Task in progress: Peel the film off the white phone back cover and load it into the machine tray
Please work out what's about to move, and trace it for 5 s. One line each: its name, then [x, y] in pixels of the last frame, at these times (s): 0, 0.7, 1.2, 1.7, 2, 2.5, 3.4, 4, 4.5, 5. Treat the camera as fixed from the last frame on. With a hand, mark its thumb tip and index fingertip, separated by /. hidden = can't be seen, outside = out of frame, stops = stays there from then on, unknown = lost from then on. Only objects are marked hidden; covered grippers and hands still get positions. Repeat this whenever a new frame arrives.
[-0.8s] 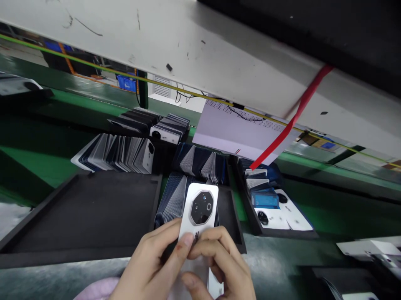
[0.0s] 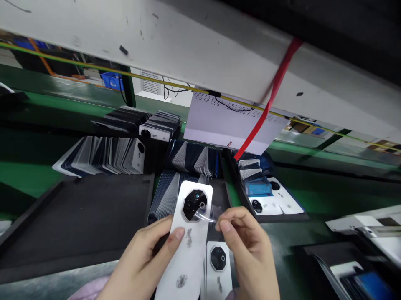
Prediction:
white phone back cover: [186, 244] [202, 257] [199, 255] [200, 253] [200, 253] [201, 253] [201, 248] outside outside outside
clear protective film: [207, 214] [215, 226] [213, 224] [212, 221] [211, 220] [212, 221] [210, 221] hidden hidden hidden
small stack of white phone back covers: [218, 273] [218, 273] [218, 273] [218, 273] [218, 273] [218, 273] [218, 273] [218, 273] [202, 297] outside
left hand: [193, 229]/[201, 238] [210, 247]/[214, 263] [203, 242]/[217, 253] [200, 243]/[217, 252] [200, 244]/[217, 245] [199, 244]/[220, 240] [198, 250]/[221, 241] [205, 299]/outside outside outside/[234, 283]
right hand: [220, 216]/[219, 224] [228, 214]/[225, 223] [227, 216]/[226, 226] [227, 216]/[227, 227] [226, 217]/[225, 228] [225, 216]/[224, 226] [223, 213]/[220, 219] [239, 268]/[236, 277] [227, 280]/[225, 265] [221, 297]/[221, 282]

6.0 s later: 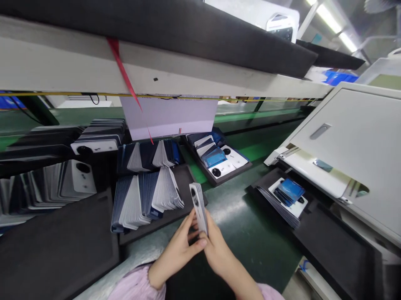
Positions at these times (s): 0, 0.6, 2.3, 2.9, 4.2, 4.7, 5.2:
white phone back cover: [198, 212] [177, 176] [181, 186] [181, 186] [181, 186] hidden hidden
small stack of white phone back covers: [201, 212] [175, 178] [178, 188] [178, 188] [178, 188] hidden hidden
stack of blue-filmed phone back covers: [289, 192] [289, 192] [289, 192] hidden [237, 297] outside outside
left hand: [206, 238]/[201, 210] [195, 239]/[197, 227] [199, 229]/[196, 228] [197, 226]/[196, 227] unknown
right hand: [197, 225]/[196, 204] [173, 186]/[178, 179] [299, 187]/[303, 189] unknown

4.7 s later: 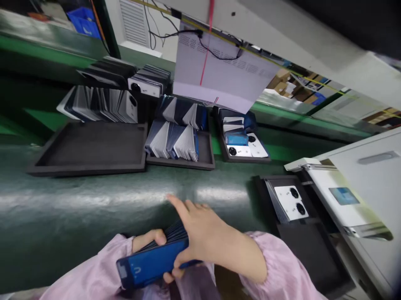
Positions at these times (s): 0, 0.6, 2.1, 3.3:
stack of blue-filmed phone back covers: [157, 258] [151, 232] [156, 225] [154, 224]
right hand: [177, 274]/[169, 198] [152, 230]/[180, 181] [180, 212]/[187, 200] [184, 213]/[185, 205]

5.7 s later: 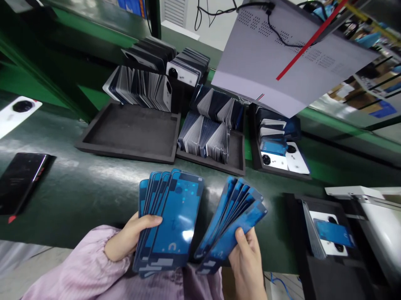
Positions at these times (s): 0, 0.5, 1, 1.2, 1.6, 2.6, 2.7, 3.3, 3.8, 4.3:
stack of blue-filmed phone back covers: [188, 223] [184, 220] [188, 222] [180, 219] [192, 224] [189, 225] [193, 222] [195, 221] [199, 221] [201, 222]
right hand: [236, 225]/[233, 214] [230, 226]/[224, 221] [224, 222]/[222, 212] [240, 226]/[235, 224] [228, 218]/[231, 205] [214, 229]/[217, 215] [227, 223]/[232, 209] [229, 223]/[228, 211] stops

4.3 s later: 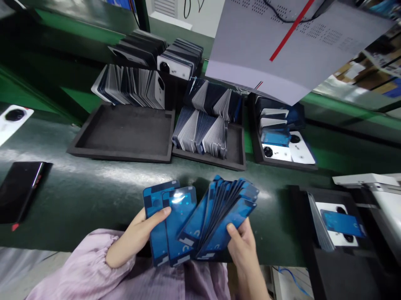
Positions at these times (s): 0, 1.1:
left hand: [171, 203]/[171, 202] [185, 226]/[183, 191]
right hand: [226, 222]/[228, 208] [195, 216]/[195, 198]

